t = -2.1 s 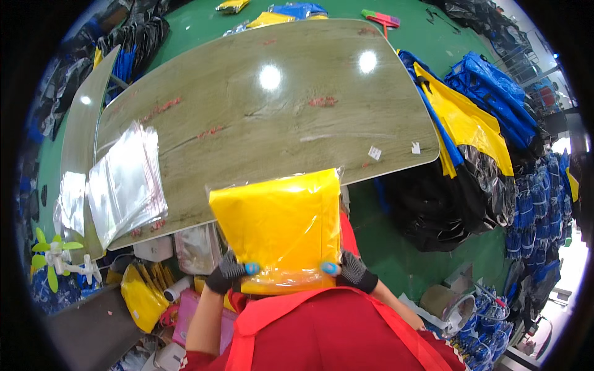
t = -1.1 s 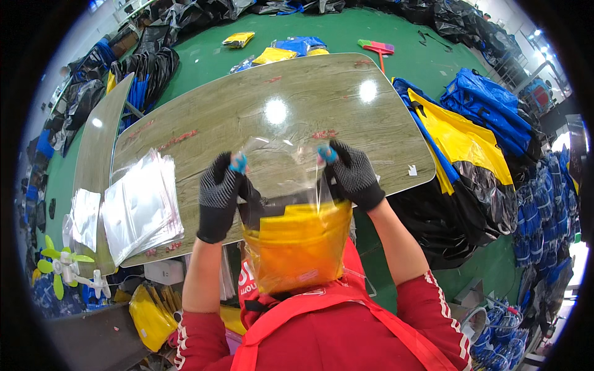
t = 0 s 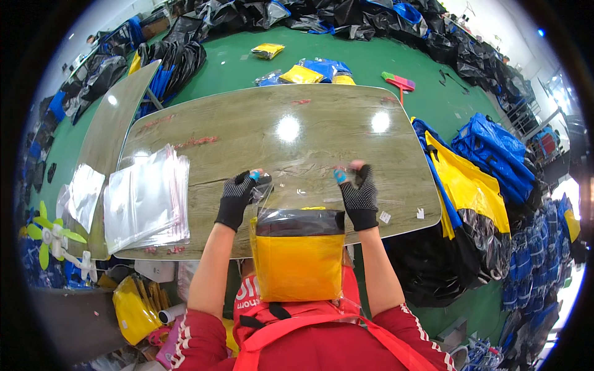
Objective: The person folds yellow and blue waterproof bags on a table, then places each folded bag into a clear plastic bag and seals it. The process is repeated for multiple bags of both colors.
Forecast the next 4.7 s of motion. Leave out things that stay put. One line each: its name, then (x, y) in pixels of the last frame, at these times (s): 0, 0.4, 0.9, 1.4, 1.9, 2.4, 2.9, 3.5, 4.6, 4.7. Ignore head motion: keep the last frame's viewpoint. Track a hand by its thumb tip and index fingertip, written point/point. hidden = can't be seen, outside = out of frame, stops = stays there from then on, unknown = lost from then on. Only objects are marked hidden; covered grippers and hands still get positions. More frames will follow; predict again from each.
folded yellow bag in clear plastic wrapper: (299, 250) (296, 248) (298, 250) (297, 255) (302, 264) (249, 61) stops
yellow and black waterproof bag: (470, 197) (470, 197) (470, 197) (470, 197) (470, 197) (470, 197) (478, 204) (377, 197) (312, 199) (311, 205)
left hand: (255, 173)/(262, 174) (257, 168)/(265, 172) (251, 171)/(260, 172) (247, 231)/(251, 230) (292, 235)/(286, 201) (198, 139)/(244, 108) (300, 203)/(291, 171) (199, 163)/(217, 148) (176, 295)/(171, 286) (189, 301)/(190, 292)
right hand: (340, 170)/(346, 167) (269, 171)/(274, 172) (434, 92)/(435, 95) (348, 236)/(340, 233) (323, 239)/(317, 217) (260, 209)/(262, 204) (451, 203)/(455, 205) (355, 308)/(351, 297) (451, 208)/(453, 209) (453, 205)/(455, 204)

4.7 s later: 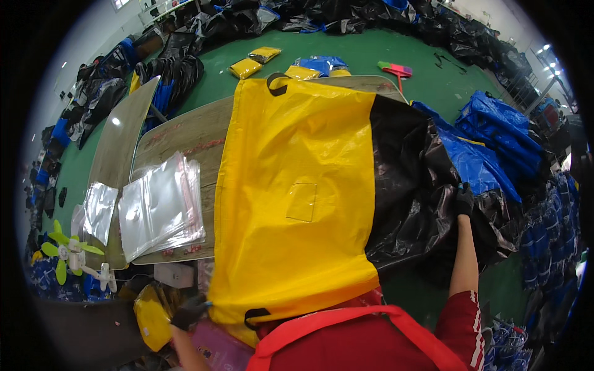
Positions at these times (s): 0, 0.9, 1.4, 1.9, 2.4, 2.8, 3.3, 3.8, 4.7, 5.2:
yellow and black waterproof bag: (320, 195) (316, 201) (316, 198) (326, 183) (319, 190) (318, 174) (321, 188) (325, 205) (322, 202) (331, 198)
left hand: (208, 302)/(210, 293) (320, 166)/(323, 147) (369, 180)/(370, 159) (388, 290)/(401, 271) (220, 132)/(209, 142) (195, 132)/(185, 129) (303, 170)/(305, 151) (262, 167)/(265, 144) (334, 194)/(339, 172) (341, 189)/(346, 162)
right hand: (461, 183)/(464, 181) (415, 132)/(417, 132) (402, 122)/(406, 120) (420, 79)/(424, 78) (380, 164)/(380, 141) (402, 162)/(403, 143) (370, 115)/(368, 106) (379, 184)/(370, 166) (397, 195)/(391, 162) (410, 193)/(412, 188)

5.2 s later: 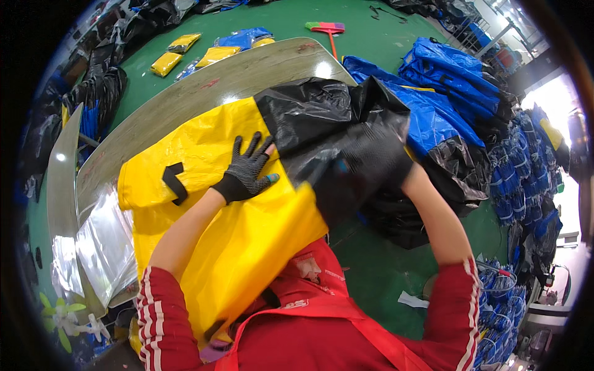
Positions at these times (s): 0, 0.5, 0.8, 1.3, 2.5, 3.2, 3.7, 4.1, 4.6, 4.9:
yellow and black waterproof bag: (260, 190) (235, 187) (238, 179) (249, 175) (248, 196) (268, 179) (268, 176) (228, 178) (221, 177) (219, 177)
left hand: (272, 175)/(271, 143) (166, 303)/(154, 286) (171, 272)/(165, 270) (248, 182)/(240, 149) (152, 267)/(138, 250) (303, 192)/(288, 156) (334, 175)/(312, 136) (285, 258)/(298, 223) (215, 201)/(212, 182) (151, 200)/(131, 206)
right hand: (348, 168)/(350, 160) (309, 129)/(316, 127) (311, 132)/(318, 125) (305, 138)/(312, 134) (305, 134)/(319, 124) (323, 124)/(324, 109) (395, 131)/(400, 129) (265, 184)/(258, 142) (229, 192)/(235, 161) (203, 180)/(206, 152)

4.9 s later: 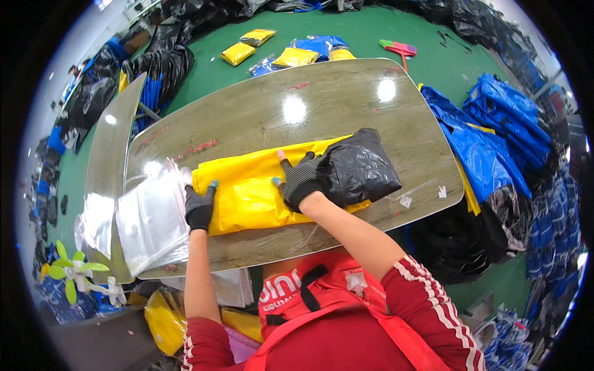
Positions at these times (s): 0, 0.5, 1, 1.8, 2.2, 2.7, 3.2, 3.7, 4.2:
yellow and black waterproof bag: (292, 181) (301, 193) (345, 189) (341, 198) (347, 212) (330, 179) (333, 190) (338, 196) (365, 221)
clear plastic bag with white label: hidden hidden hidden hidden hidden (144, 229) (150, 225) (207, 198) (255, 205)
left hand: (215, 187)/(190, 187) (227, 197)/(237, 179) (365, 187)/(364, 156) (306, 189)/(297, 166) (346, 178)/(354, 162) (317, 207)/(308, 197) (170, 207)/(170, 207) (247, 206)/(244, 205) (288, 214)/(278, 211)
right hand: (277, 180)/(285, 154) (296, 224)/(297, 211) (326, 234)/(321, 223) (377, 180)/(372, 162) (374, 224)/(377, 191) (365, 193)/(362, 178) (367, 192)/(360, 182) (380, 188)/(369, 172) (400, 215)/(394, 198)

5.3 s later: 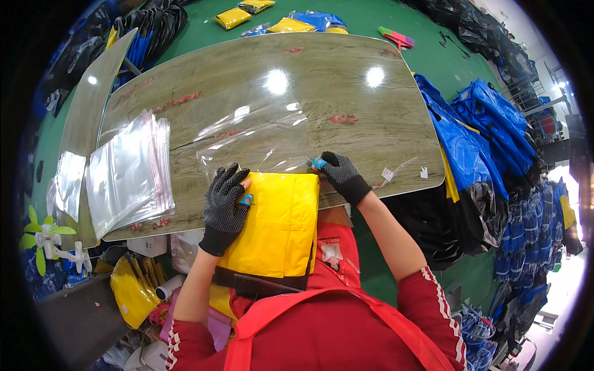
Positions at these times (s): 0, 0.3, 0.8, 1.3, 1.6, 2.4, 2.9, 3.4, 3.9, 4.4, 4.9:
yellow and black waterproof bag: (271, 230) (275, 226) (279, 233) (296, 235) (300, 238) (296, 234) (297, 235) (303, 237) (296, 235) (297, 218) (291, 214)
clear plastic bag with white label: (258, 144) (263, 138) (288, 145) (304, 149) (300, 177) (303, 190) (307, 194) (302, 214) (298, 231) (306, 232) (299, 221)
left hand: (245, 193)/(248, 181) (241, 187)/(237, 175) (245, 210)/(249, 198) (250, 207)/(249, 201) (272, 275)/(267, 248) (272, 278)/(262, 254) (273, 240)/(272, 223) (269, 242)/(267, 227) (266, 269)/(268, 242) (259, 197)/(248, 151) (241, 186)/(244, 181)
right hand: (312, 165)/(310, 165) (312, 177)/(316, 179) (334, 196)/(329, 186) (328, 232)/(321, 222) (332, 267)/(328, 247) (320, 277)/(321, 258) (332, 244)/(330, 223) (347, 228)/(335, 211) (330, 261)/(322, 239) (348, 169)/(346, 157) (345, 185)/(341, 181)

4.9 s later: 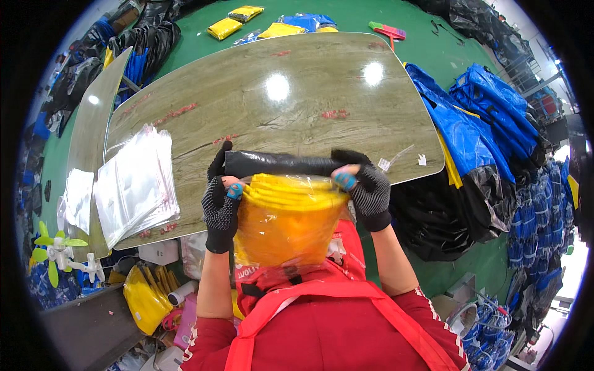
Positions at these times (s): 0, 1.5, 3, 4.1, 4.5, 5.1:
yellow and black waterproof bag: (286, 209) (287, 232) (291, 213) (299, 218) (270, 14) outside
clear plastic bag with white label: (286, 211) (287, 222) (290, 206) (300, 215) (270, 14) outside
left hand: (236, 186)/(240, 181) (220, 166)/(226, 173) (243, 152)/(249, 141) (264, 177)/(266, 154) (141, 151)/(173, 90) (336, 168)/(325, 125)
right hand: (337, 177)/(333, 173) (332, 181)/(314, 151) (261, 130)/(265, 120) (308, 187)/(309, 165) (296, 75)/(293, 67) (446, 140)/(452, 139)

